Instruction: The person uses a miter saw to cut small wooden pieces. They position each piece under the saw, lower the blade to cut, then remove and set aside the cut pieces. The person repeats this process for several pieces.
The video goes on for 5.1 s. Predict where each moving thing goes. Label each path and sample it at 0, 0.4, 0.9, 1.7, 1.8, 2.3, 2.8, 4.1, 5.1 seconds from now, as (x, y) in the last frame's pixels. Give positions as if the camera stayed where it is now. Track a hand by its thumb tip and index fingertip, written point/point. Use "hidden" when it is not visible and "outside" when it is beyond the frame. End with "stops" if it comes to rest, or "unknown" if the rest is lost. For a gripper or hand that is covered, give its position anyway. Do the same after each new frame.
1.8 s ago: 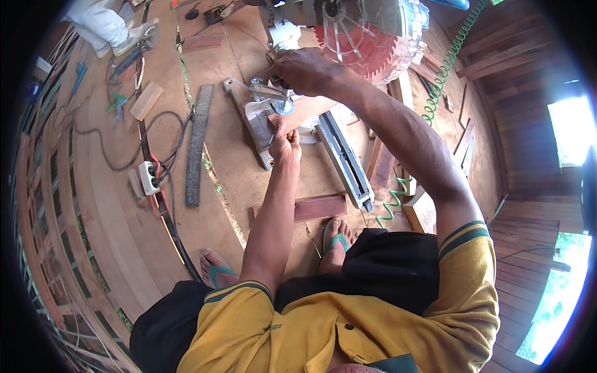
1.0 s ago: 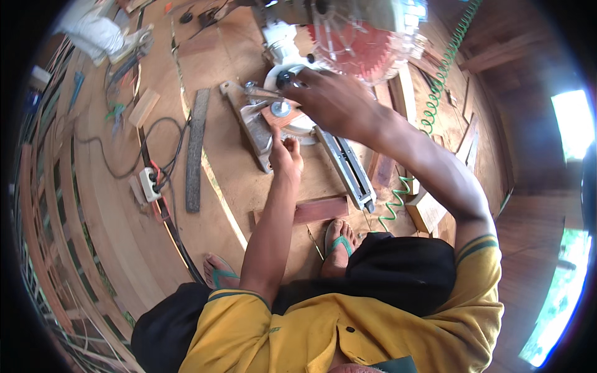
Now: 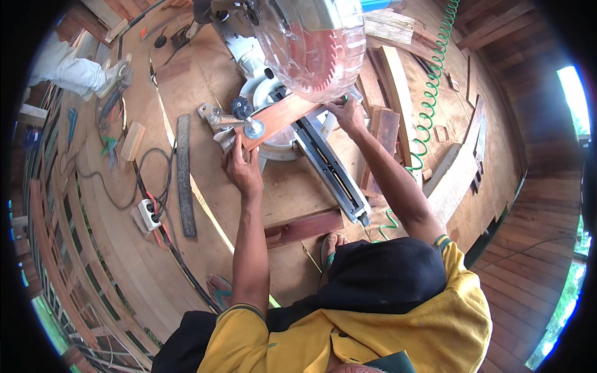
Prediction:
green pencil: (345, 99) (347, 98) (350, 97) (350, 101) (347, 100) (318, 110) (324, 110) (343, 93) (330, 108)
left hand: (255, 150)/(239, 135) (259, 145)/(242, 133) (260, 152)/(229, 139) (269, 149)/(241, 138) (264, 150)/(233, 142) (270, 153)/(240, 137) (272, 149)/(241, 137) (259, 144)/(234, 128) (266, 143)/(243, 130)
right hand: (325, 106)/(337, 96) (322, 106)/(337, 95) (326, 105)/(338, 90) (330, 104)/(344, 84) (332, 101)/(340, 85) (299, 115)/(301, 101) (304, 114)/(307, 100) (331, 100)/(336, 89) (311, 115)/(316, 97)

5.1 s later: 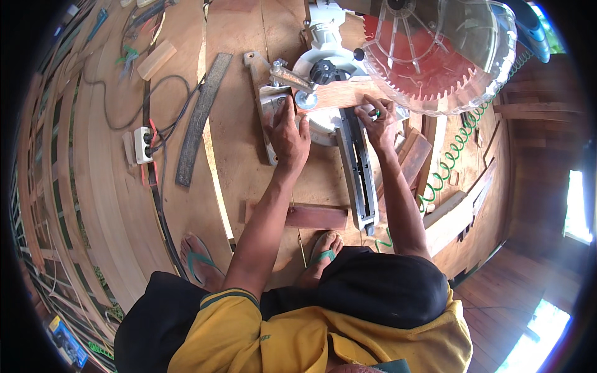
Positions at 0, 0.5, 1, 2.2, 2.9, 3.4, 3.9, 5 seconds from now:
miter saw head with red blade and blue handle: (427, 30) (427, 30) (427, 30) (427, 30) (423, 103) (402, 140) (408, 138) (474, 90)
green pencil: (377, 113) (394, 110) (394, 113) hidden hidden hidden hidden hidden
left hand: (305, 118)/(288, 95) (306, 119)/(286, 96) (307, 121)/(287, 96) (326, 107)/(327, 103) (330, 117)/(332, 108) (327, 115)/(332, 107) (325, 115)/(331, 107) (335, 114)/(334, 110)
right hand: (356, 111)/(367, 96) (380, 103)/(386, 105) (373, 105)/(380, 103) unknown

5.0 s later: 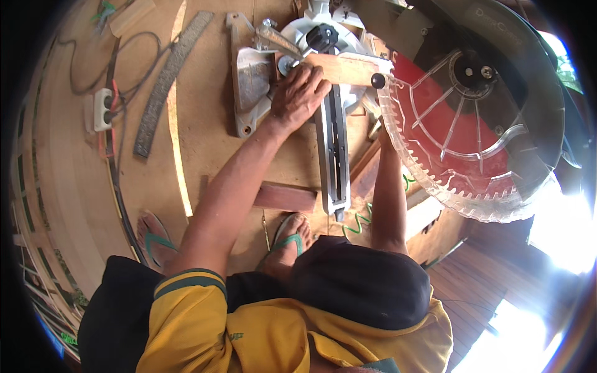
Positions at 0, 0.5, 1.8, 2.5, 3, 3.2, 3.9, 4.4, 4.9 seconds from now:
reddish wooden plank: (340, 69) (340, 70) (335, 66) (326, 66) (337, 69) (337, 68) (341, 71) (337, 69) (334, 72)
miter saw head with red blade and blue handle: (476, 93) (476, 93) (456, 111) (391, 135) (440, 136) (472, 118) (486, 105) stops
right hand: (375, 83)/(394, 72) (370, 72)/(389, 62) (528, 154)/(555, 145) (412, 193)/(431, 195) (499, 184)/(521, 195) (512, 144)/(535, 140) (373, 74)/(386, 59) (373, 69)/(384, 54) (477, 141)/(496, 135)

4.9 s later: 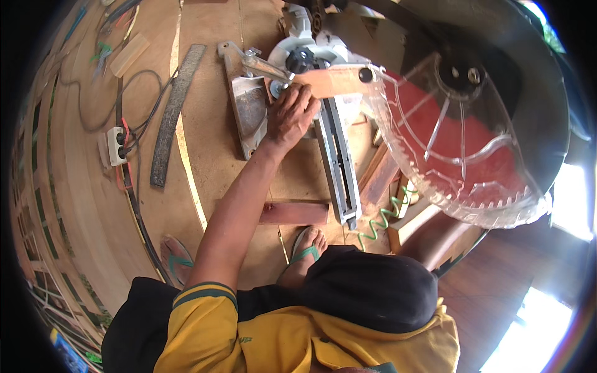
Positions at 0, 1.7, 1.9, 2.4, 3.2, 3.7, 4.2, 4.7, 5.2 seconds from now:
reddish wooden plank: (325, 83) (314, 80) (313, 79) (312, 77) (315, 79) (321, 79) (330, 79) (313, 82) hidden
miter saw head with red blade and blue handle: (466, 93) (387, 132) (386, 134) (385, 133) (384, 132) (425, 114) (454, 98) (469, 89) (469, 89)
hold-down clamp with black knob: (300, 61) (300, 61) (300, 61) (300, 61) (300, 61) (300, 61) (300, 61) (299, 53) (289, 50)
right hand: (473, 128)/(491, 117) (424, 191)/(445, 179) (425, 188)/(447, 178) (424, 185)/(450, 175) (423, 187)/(448, 177) (504, 172)/(530, 159) (543, 172)/(560, 135) (297, 62)/(300, 55) (291, 58)/(291, 57)

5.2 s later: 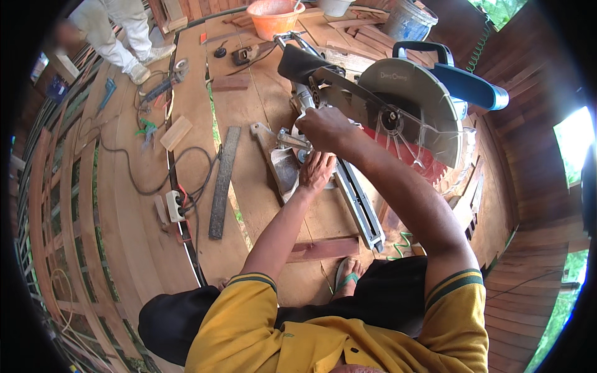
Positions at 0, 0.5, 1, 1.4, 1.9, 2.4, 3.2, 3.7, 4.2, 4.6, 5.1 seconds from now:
reddish wooden plank: hidden hidden hidden hidden (336, 143) (337, 149) (331, 151) stops
hold-down clamp with black knob: (306, 129) (307, 129) (308, 130) (311, 128) (318, 127) (317, 129) (313, 130) stops
right hand: (309, 134)/(308, 133) (308, 138)/(313, 131) (303, 140)/(313, 130) (303, 139)/(315, 132) (313, 128)/(320, 124) (313, 131)/(311, 120) (303, 133)/(314, 127) (306, 135)/(312, 125) (302, 132)/(313, 122) (301, 133)/(313, 126) (301, 134)/(316, 127)

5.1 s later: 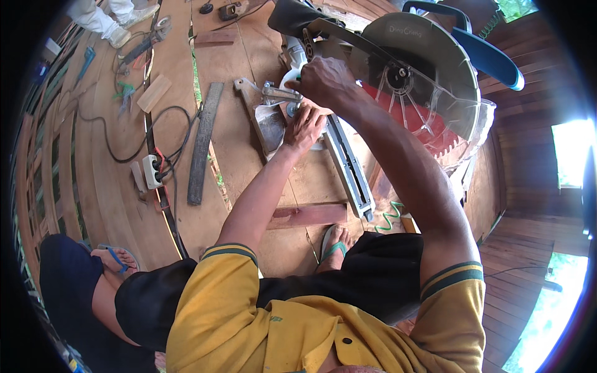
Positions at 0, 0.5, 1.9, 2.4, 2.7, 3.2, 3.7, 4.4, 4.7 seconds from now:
reddish wooden plank: (322, 109) hidden (334, 103) stops
miter saw head with red blade and blue handle: (419, 80) (419, 80) (419, 80) (419, 80) (419, 80) (419, 80) (419, 80) (404, 128) (395, 164)
hold-down clamp with black knob: (302, 86) (298, 85) (307, 80) (304, 77) (323, 74) (312, 76) (309, 79) (304, 83) (304, 83)
green pencil: hidden hidden hidden (559, 130) (558, 131) (557, 131) (351, 57) (130, 34) (92, 47)
left hand: (320, 121)/(322, 116) (320, 120)/(322, 113) (328, 65)/(313, 81) (325, 62)/(312, 74) (333, 68)/(322, 75) (330, 72)/(320, 79) (328, 126)/(315, 73) (135, 34)/(136, 47) (101, 49)/(100, 59)
right hand: (293, 87)/(310, 81) (292, 87)/(307, 84) (509, 46)/(506, 37) (547, 111)/(546, 107) unknown

